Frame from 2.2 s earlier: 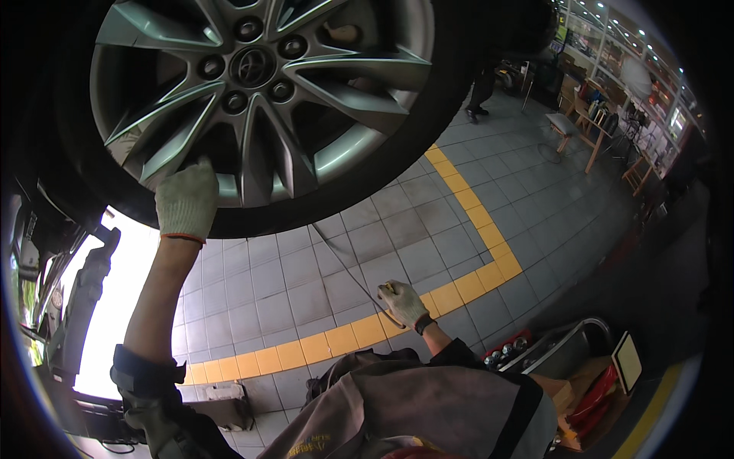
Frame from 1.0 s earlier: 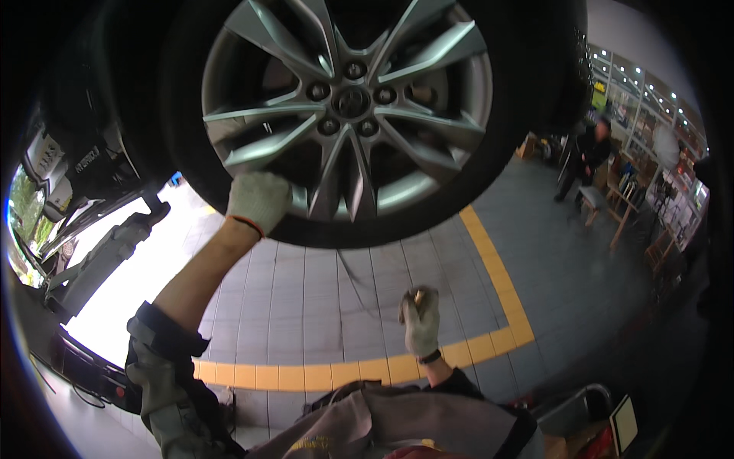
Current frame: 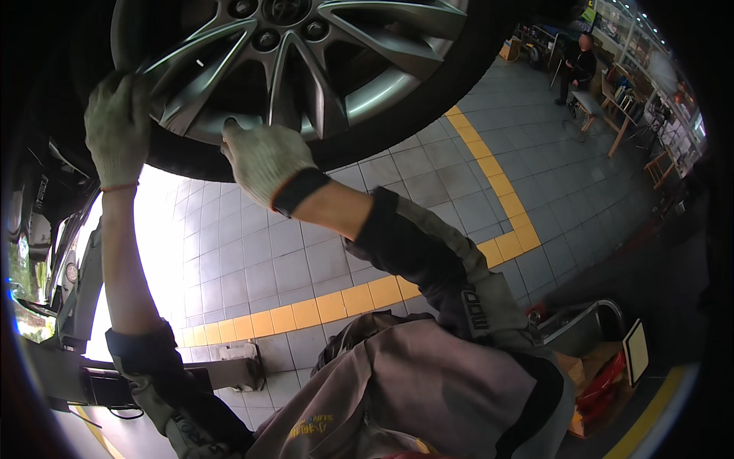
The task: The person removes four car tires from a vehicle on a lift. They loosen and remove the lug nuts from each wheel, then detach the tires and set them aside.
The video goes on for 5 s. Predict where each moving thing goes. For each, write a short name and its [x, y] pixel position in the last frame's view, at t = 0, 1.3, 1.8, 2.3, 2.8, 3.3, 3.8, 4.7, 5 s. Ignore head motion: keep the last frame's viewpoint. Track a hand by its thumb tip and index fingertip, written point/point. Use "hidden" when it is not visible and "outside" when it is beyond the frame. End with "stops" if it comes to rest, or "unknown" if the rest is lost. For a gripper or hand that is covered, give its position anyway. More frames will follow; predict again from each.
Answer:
thin grey air hose with brass chuck: hidden [228, 232] [295, 195] [298, 198] [287, 210] [277, 222] [267, 235] stops
right hand: [230, 151]/[242, 141] [251, 132]/[258, 135] [228, 142]/[237, 138] [225, 148]/[236, 132] [236, 150]/[242, 135] [243, 145]/[246, 129] [248, 134]/[253, 126] [243, 131]/[255, 120] [241, 131]/[254, 122]

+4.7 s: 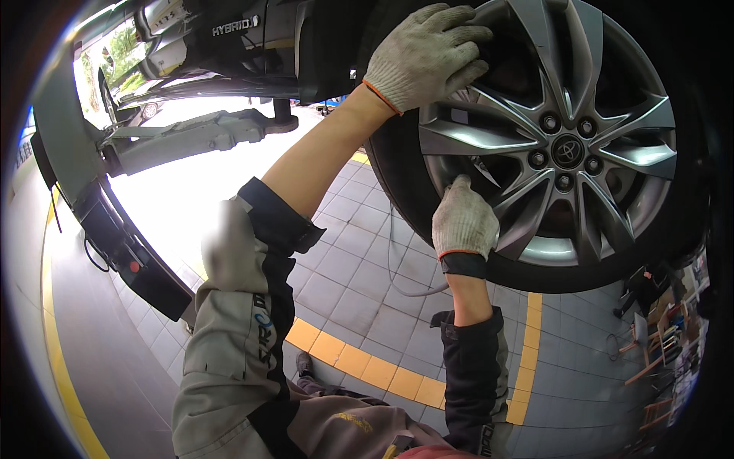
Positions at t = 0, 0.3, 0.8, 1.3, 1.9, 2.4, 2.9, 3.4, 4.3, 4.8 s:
thin grey air hose with brass chuck: [392, 281] [392, 280] [393, 281] [380, 282] [412, 281] [421, 285] [421, 284] [419, 286] [418, 289] [420, 296]
left hand: [483, 66]/[473, 51] [484, 64]/[472, 51] [486, 70]/[472, 51] [489, 74]/[475, 55] [477, 64]/[472, 51] [475, 61]/[462, 49] [475, 61]/[463, 50] [511, 77]/[501, 69] [501, 96]/[493, 87] [505, 99]/[497, 87]

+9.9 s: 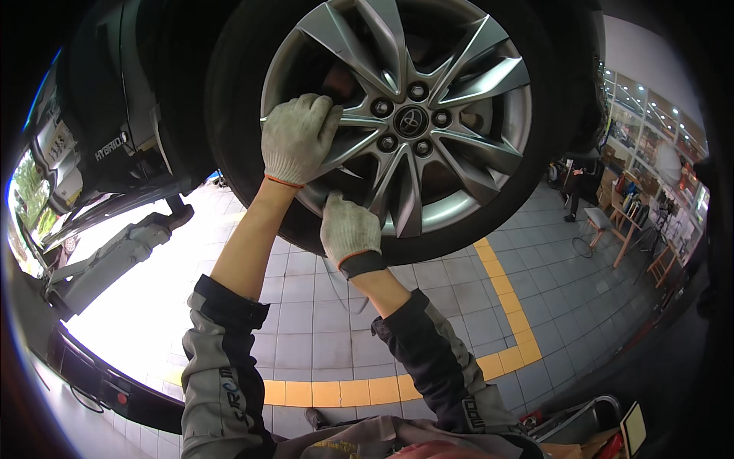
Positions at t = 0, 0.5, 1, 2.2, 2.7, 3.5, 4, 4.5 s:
left hand: [338, 109]/[327, 107] [338, 110]/[329, 105] [339, 110]/[328, 106] [325, 167]/[320, 156] stops

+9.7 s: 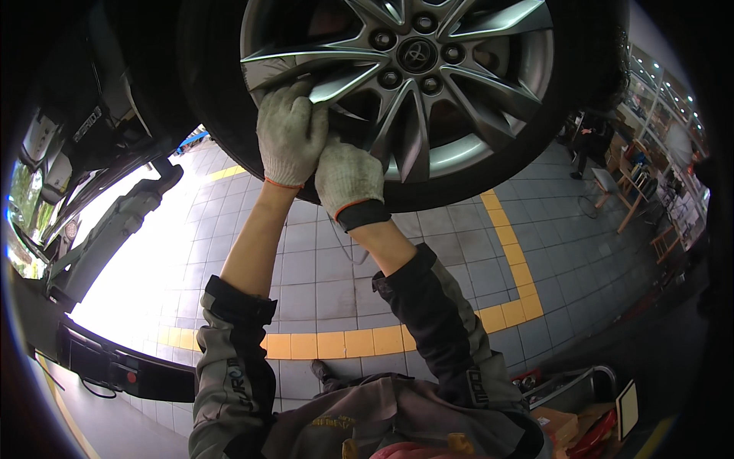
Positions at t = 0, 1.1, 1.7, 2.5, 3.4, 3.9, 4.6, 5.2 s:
thin grey air hose with brass chuck: [347, 255] [351, 256] [352, 265] [389, 279] [455, 231] [444, 228] [437, 219] [448, 259]
left hand: [318, 103]/[313, 92] [318, 106]/[312, 91] [333, 146]/[317, 151] [310, 151]/[305, 157] [269, 158]/[255, 150] [247, 160]/[232, 162] [273, 157]/[259, 157] [303, 146]/[288, 148]
right hand: [325, 165]/[328, 160] [326, 163]/[329, 159] [377, 272]/[384, 270] [434, 293]/[435, 295] [497, 319]/[495, 320] [486, 324]/[484, 325] [488, 312]/[487, 314] [488, 286]/[486, 289]

